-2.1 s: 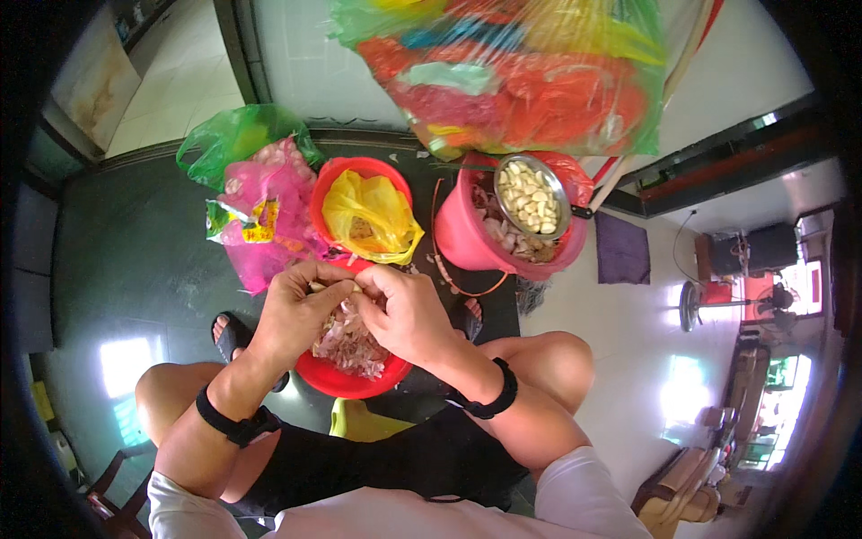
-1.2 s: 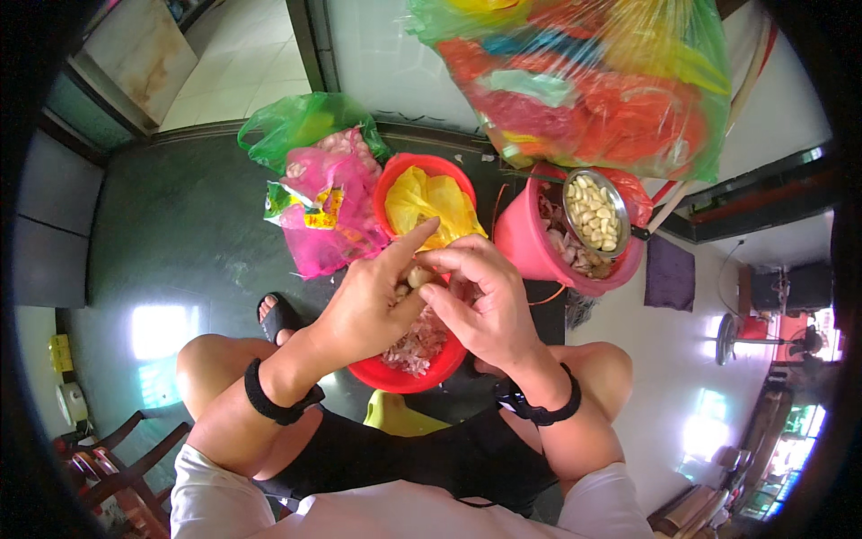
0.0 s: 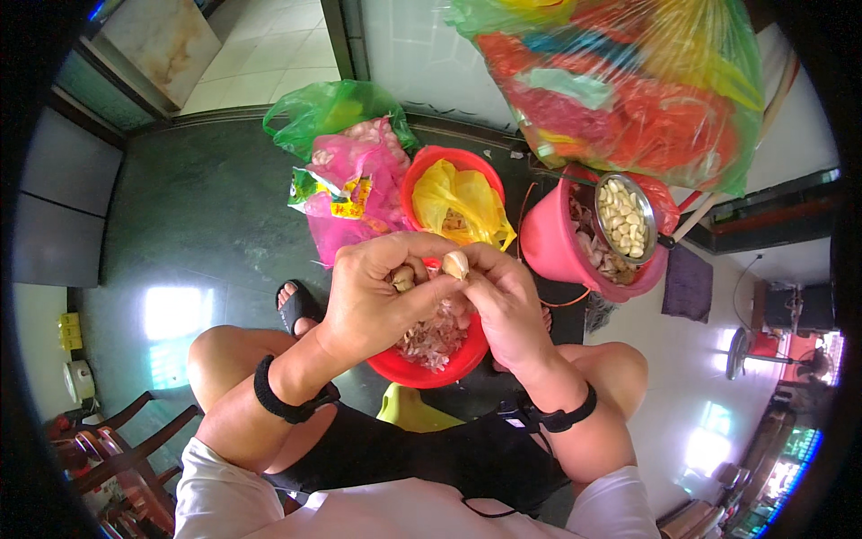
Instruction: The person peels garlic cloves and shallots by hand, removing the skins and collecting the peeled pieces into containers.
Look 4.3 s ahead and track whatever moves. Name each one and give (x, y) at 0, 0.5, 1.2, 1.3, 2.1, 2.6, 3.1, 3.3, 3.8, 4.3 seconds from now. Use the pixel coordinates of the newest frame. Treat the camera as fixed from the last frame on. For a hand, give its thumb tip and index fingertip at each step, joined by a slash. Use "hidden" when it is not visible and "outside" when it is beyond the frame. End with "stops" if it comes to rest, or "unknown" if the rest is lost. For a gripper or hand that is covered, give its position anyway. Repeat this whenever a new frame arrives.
plump garlic clove: (455, 264) (447, 257) (450, 262) (448, 255) (444, 257) (452, 262) (452, 267) (442, 283) (450, 258) (451, 262)
partial garlic bulb: (403, 278) (402, 277) (408, 276) (400, 266) (405, 272) (399, 269) (414, 300) (404, 304) stops
left hand: (451, 281)/(450, 250) (439, 271)/(445, 236) (441, 276)/(439, 253) (442, 268)/(444, 241) (443, 271)/(443, 251) (445, 271)/(446, 254) (451, 265)/(460, 267) (444, 256)/(452, 266) (433, 240)/(440, 256) (438, 253)/(434, 253)
right hand: (454, 266)/(443, 269) (463, 265)/(458, 263) (462, 265)/(457, 270) (464, 261)/(457, 264) (462, 264)/(465, 249) (468, 255)/(462, 262) (471, 250)/(478, 247) (468, 254)/(476, 235) (453, 272)/(461, 252) (465, 270)/(463, 253)

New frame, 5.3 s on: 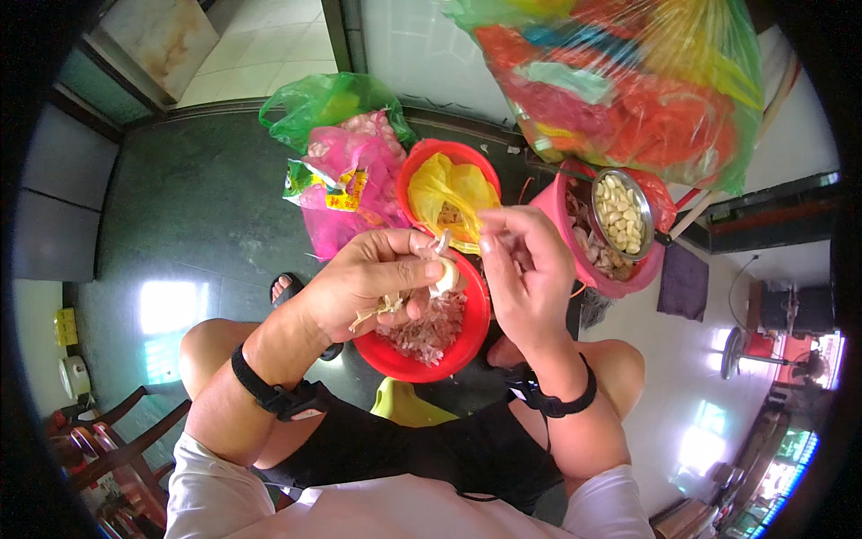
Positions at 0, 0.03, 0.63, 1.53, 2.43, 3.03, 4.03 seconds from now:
plump garlic clove: (446, 275) (444, 270) (443, 249) (441, 265) (447, 259) (448, 252) (436, 245)
partial garlic bulb: (389, 303) (387, 300) (397, 286) (389, 297) (393, 259) (392, 265) (388, 283)
left hand: (438, 268)/(446, 262) (435, 263)/(443, 258) (432, 242)/(431, 241) (427, 262)/(444, 249) (445, 261)/(448, 256) (435, 254)/(431, 202) (416, 238)/(430, 223)
right hand: (476, 239)/(476, 223) (482, 237)/(484, 216) (460, 259)/(466, 243) (483, 248)/(490, 248) (462, 268)/(464, 260) (461, 264)/(457, 264) (434, 272)/(454, 238)

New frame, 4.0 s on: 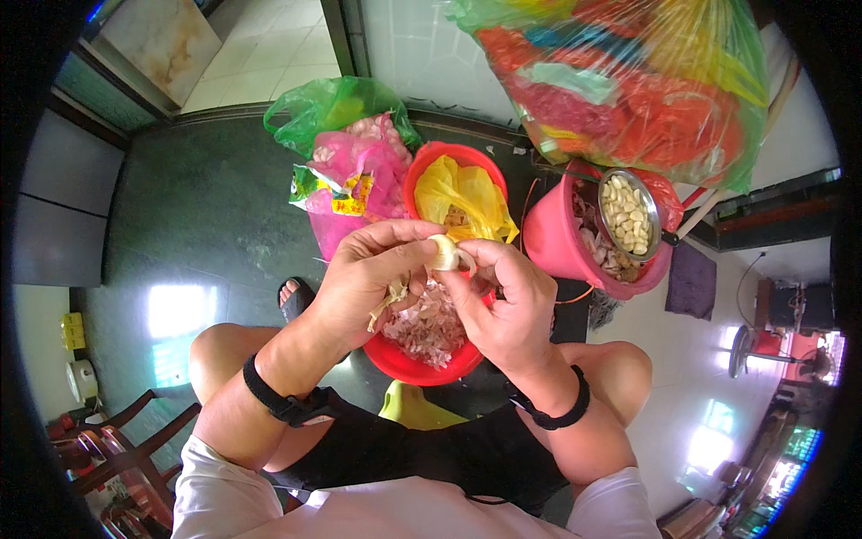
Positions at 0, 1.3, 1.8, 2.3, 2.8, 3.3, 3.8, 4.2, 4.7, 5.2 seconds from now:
plump garlic clove: (443, 252) (443, 255) (439, 249) (419, 249) (448, 273) (447, 291) (447, 299) (448, 303) stops
partial garlic bulb: (396, 290) (395, 269) (393, 292) (379, 283) (397, 304) (390, 316) (389, 320) stops
left hand: (424, 245)/(438, 230) (440, 257)/(448, 243) (420, 245)/(440, 233) (403, 240)/(429, 240) (425, 262)/(451, 262) (437, 290)/(465, 274) (442, 298)/(467, 284) (439, 300)/(465, 289) (441, 304)/(469, 297) (438, 303)/(462, 300)
right hand: (441, 279)/(462, 244) (471, 250)/(463, 246) (474, 245)/(467, 250) (447, 291)/(447, 258) (456, 280)/(462, 263) (450, 302)/(461, 293) (450, 309)/(459, 295) (450, 316)/(459, 307) (454, 323)/(459, 315) (449, 327)/(455, 314)

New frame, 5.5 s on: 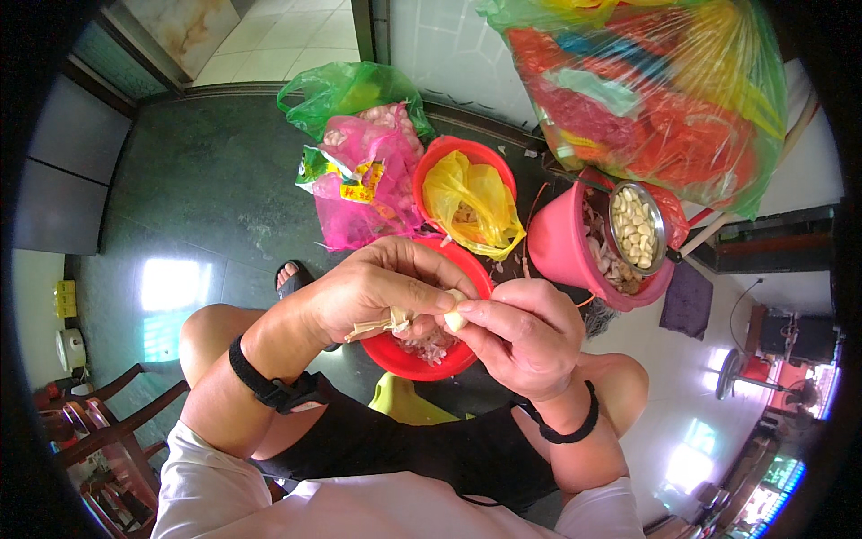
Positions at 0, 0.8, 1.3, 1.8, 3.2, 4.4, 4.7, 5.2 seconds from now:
plump garlic clove: (457, 311) (463, 312) (451, 310) (461, 289) (450, 270) (461, 284) stops
partial garlic bulb: (399, 319) (401, 320) (396, 314) (408, 304) (414, 309) hidden hidden hidden
left hand: (449, 302)/(473, 299) (454, 303)/(481, 302) (447, 305)/(469, 302) (443, 279)/(479, 274) (436, 237)/(462, 291) (457, 271)/(453, 286) (459, 271)/(452, 285) (454, 268)/(461, 280)
right hand: (455, 323)/(466, 306) (459, 327)/(471, 321) (457, 325)/(462, 311) (471, 301)/(486, 291) (486, 266)/(492, 250) (476, 301)/(482, 300) (475, 300)/(483, 301) (474, 302)/(488, 309)

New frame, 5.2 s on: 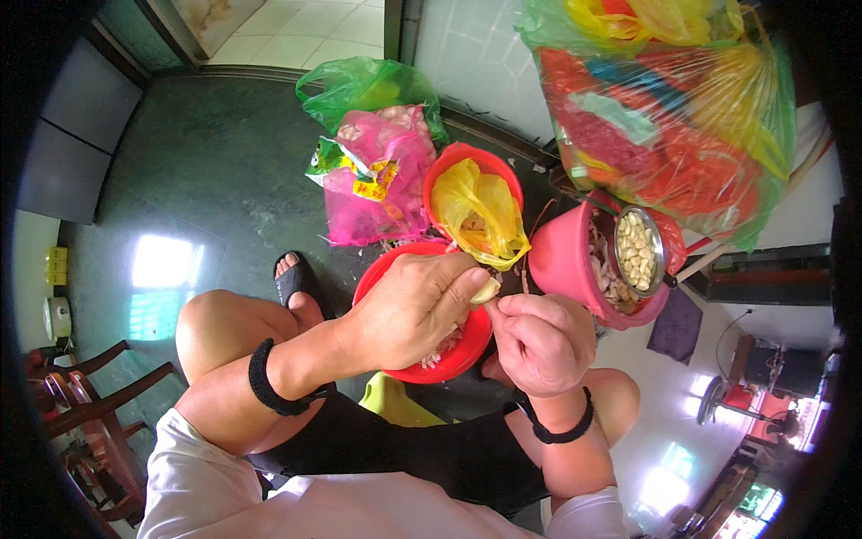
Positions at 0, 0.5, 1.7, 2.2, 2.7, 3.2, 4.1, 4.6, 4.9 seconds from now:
plump garlic clove: (485, 290) (484, 292) (482, 302) (480, 300) (485, 286) (633, 247) hidden hidden hidden
partial garlic bulb: hidden hidden hidden (443, 329) (440, 320) (469, 286) (470, 255) (479, 264) (475, 271)
left hand: (477, 275)/(480, 286) (482, 275)/(477, 292) (485, 276)/(480, 313) (483, 272)/(482, 317) (463, 257)/(466, 310) (477, 305)/(491, 272) (479, 265)/(476, 237) (462, 249)/(470, 249) (473, 262)/(474, 255)
right hand: (492, 309)/(510, 317) (489, 306)/(506, 306) (492, 309)/(505, 299) (492, 316)/(512, 299) (491, 293)/(501, 285) (628, 253)/(632, 244) (493, 267)/(489, 262) (468, 274)/(472, 279) (469, 277)/(466, 289)

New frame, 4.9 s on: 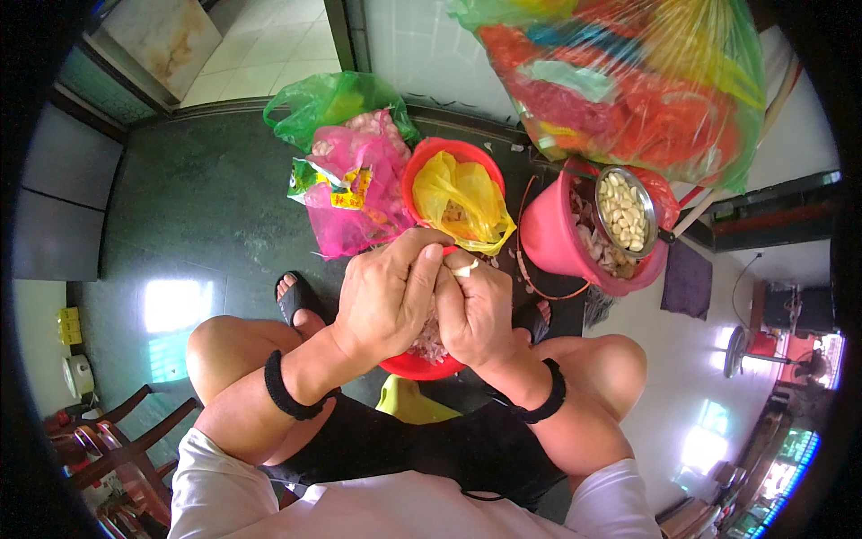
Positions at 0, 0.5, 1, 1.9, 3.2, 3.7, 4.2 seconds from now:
partial garlic bulb: (442, 260) (436, 272) (399, 259) (432, 266) (412, 283) (393, 276) (396, 268)
dry garlic stem: (466, 268) (484, 266) (438, 281) hidden hidden hidden hidden
left hand: (435, 251)/(439, 244) (421, 236)/(454, 244) (386, 224)/(413, 240) (437, 283)/(447, 223) (446, 277)/(451, 255) (442, 268)/(446, 247) (439, 275)/(444, 255)
right hand: (435, 266)/(437, 279) (454, 267)/(440, 280) (455, 288)/(450, 288) (444, 260)/(445, 258) (465, 251)/(455, 264) (463, 255)/(460, 256) (457, 268)/(466, 254)

